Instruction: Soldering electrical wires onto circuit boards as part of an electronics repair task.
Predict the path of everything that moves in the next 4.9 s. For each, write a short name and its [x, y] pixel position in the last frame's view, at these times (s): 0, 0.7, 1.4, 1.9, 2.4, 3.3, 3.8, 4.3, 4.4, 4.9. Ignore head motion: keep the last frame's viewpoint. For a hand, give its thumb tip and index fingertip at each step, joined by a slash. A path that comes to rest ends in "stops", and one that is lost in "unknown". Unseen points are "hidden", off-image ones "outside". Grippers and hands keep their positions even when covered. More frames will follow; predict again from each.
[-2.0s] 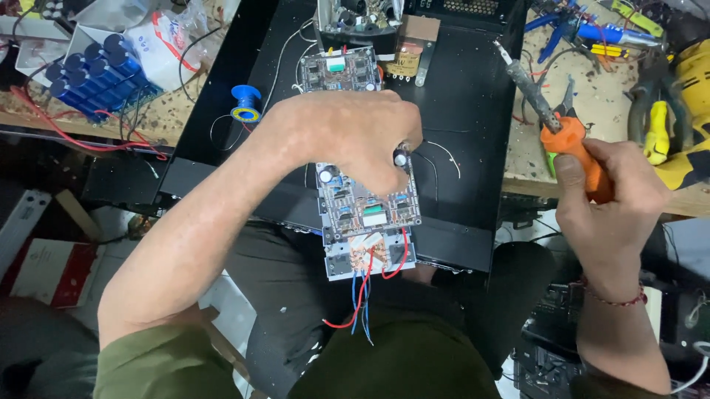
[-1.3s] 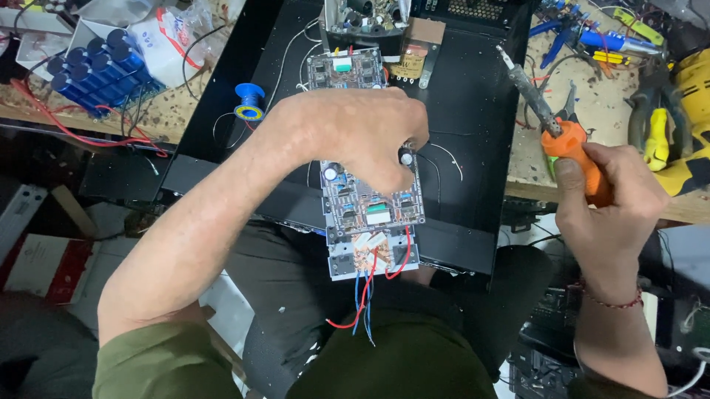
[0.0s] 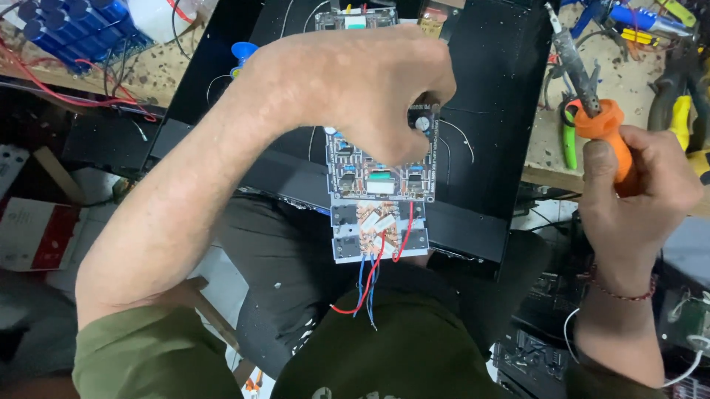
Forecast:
orange-handled soldering iron: [596, 114] [600, 114] [589, 115] [581, 122] [553, 123] [545, 121] [562, 128] [566, 132] [565, 134] [555, 136]
small blue-backed circuit board: [382, 155] [411, 152] [321, 222] [313, 227] [328, 206] [370, 142] [385, 150] [388, 162] [373, 168] [366, 164]
left hand: [404, 142]/[383, 100] [417, 138]/[401, 102] [298, 217]/[312, 193] [286, 220]/[306, 194] [313, 188]/[320, 194] [359, 127]/[372, 126] [372, 117]/[384, 127] [361, 160]/[375, 137] [346, 163]/[357, 140] [348, 150]/[370, 111]
right hand: [595, 139]/[612, 138] [600, 138]/[612, 139] [586, 137]/[603, 134] [581, 145]/[602, 139] [550, 148]/[567, 129] [539, 145]/[556, 122] [557, 153]/[575, 133] [557, 161]/[577, 137] [556, 160]/[576, 138] [557, 156]/[577, 146]

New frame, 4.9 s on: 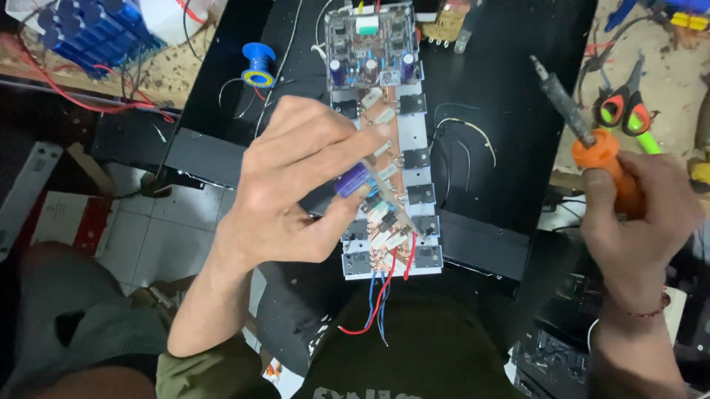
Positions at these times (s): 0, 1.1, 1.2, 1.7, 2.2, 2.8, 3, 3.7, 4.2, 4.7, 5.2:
orange-handled soldering iron: [592, 145] [594, 152] [597, 152] [595, 155] [583, 152] [566, 152] [569, 151] [595, 159] [593, 156] [591, 158] [557, 147]
small blue-backed circuit board: [377, 195] [363, 187] [386, 179] [383, 206] [358, 198] [346, 212] [349, 193] [382, 184] [388, 180] [393, 196] [340, 213]
left hand: [358, 179]/[382, 139] [353, 159]/[390, 140] [380, 153]/[417, 134] [364, 173]/[385, 168] [328, 176]/[345, 174] [320, 201]/[311, 191] [326, 191]/[323, 169] [392, 157]/[392, 145] [394, 160]/[408, 139] [356, 180]/[386, 175] [321, 190]/[302, 177]
right hand: [594, 168]/[617, 157] [594, 172]/[614, 163] [596, 174]/[617, 164] [595, 176]/[615, 163] [581, 174]/[607, 161] [564, 174]/[589, 157] [566, 173]/[591, 154] [594, 179]/[617, 170] [591, 177]/[611, 166] [587, 178]/[609, 167] [556, 168]/[577, 157]

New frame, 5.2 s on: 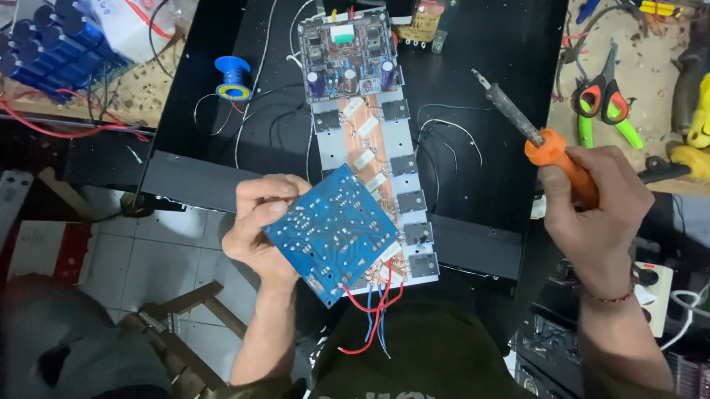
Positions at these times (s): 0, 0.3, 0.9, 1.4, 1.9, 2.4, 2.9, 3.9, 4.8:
orange-handled soldering iron: [544, 145] [541, 147] [542, 142] [527, 198] [503, 248] [501, 261] [498, 263] [609, 140] hidden
small blue-backed circuit board: [332, 234] [341, 236] [344, 241] [364, 243] [363, 244] [363, 244] [363, 244] [365, 245] [300, 305]
left hand: [309, 212]/[288, 202] [312, 219]/[294, 187] [299, 233]/[288, 217] [306, 255]/[311, 213] [375, 324]/[347, 316] [350, 313]/[350, 327] [349, 316]/[351, 328] [329, 250]/[338, 246] [312, 344]/[306, 347]
right hand: [544, 167]/[564, 155] [545, 168]/[564, 155] [543, 164]/[562, 148] [542, 207]/[553, 189] [544, 281]/[519, 230] [541, 292]/[517, 239] [538, 293]/[518, 240] [610, 162]/[633, 154] unknown

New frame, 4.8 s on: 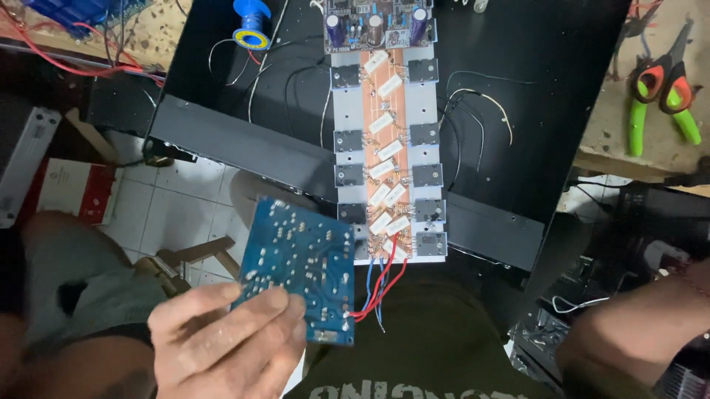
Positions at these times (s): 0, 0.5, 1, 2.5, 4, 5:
orange-handled soldering iron: hidden hidden [630, 132] [511, 245] [508, 250] [498, 249]
small blue-backed circuit board: [300, 269] [388, 195] [367, 190] [361, 186] stops
short red wire: [383, 295] [383, 295] [383, 295] [351, 267] [351, 269] [345, 270]
left hand: [308, 310]/[301, 312] [356, 202]/[355, 202] [319, 213]/[324, 211] [345, 255]/[333, 270] [341, 256]/[330, 274] [333, 259]/[322, 286]

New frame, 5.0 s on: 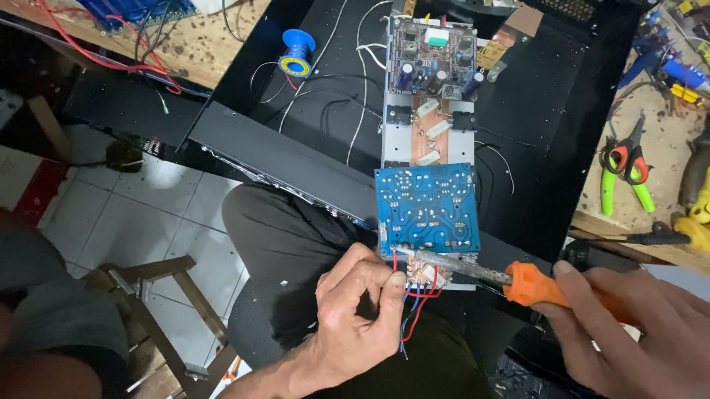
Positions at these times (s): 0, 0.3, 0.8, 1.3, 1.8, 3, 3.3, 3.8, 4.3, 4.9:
orange-handled soldering iron: [519, 282] [518, 281] [519, 282] [519, 282] [518, 282] [519, 283] [519, 283] [538, 281] [553, 273] [550, 272]
right hand: [554, 331]/[555, 271] [551, 328]/[553, 270] [553, 327]/[554, 271] [551, 328]/[551, 272] [557, 333]/[554, 280] [563, 330]/[553, 285] [560, 329]/[553, 282] [594, 325]/[568, 308] [594, 318]/[585, 299] [585, 309]/[582, 294]

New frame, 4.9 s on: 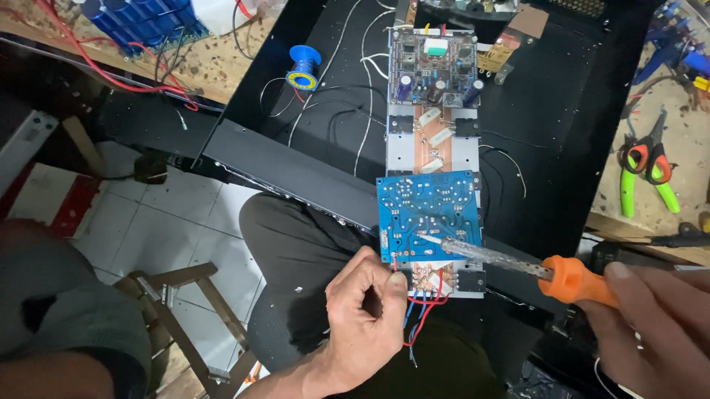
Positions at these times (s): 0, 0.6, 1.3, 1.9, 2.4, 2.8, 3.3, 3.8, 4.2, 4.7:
orange-handled soldering iron: [559, 278] [555, 263] [556, 249] [499, 203] [521, 196] [600, 185] [649, 187] [647, 180] [657, 184] [567, 207]
small blue-backed circuit board: [428, 217] [428, 217] [428, 217] [428, 220] [427, 223] [487, 237] [466, 213] [481, 222] [479, 244] [415, 249]
short red wire: [406, 296] [423, 302] stops
long red wire: [423, 318] [423, 318] [412, 325] [417, 332] stops
left hand: [397, 275]/[385, 303] [371, 301]/[383, 310] [403, 341]/[403, 340] [373, 224]/[403, 219] [419, 222]/[440, 237] [477, 201]/[479, 224] [477, 200]/[505, 194] [497, 204]/[507, 220] [492, 207]/[510, 250] [374, 242]/[383, 259]
right hand: [598, 317]/[592, 301] [590, 312]/[596, 273] [576, 284]/[609, 254] [505, 238]/[510, 219] [525, 230]/[525, 223] [587, 219]/[576, 212] [636, 214]/[608, 214] [634, 210]/[609, 200] [634, 211]/[610, 214] [540, 243]/[535, 220]

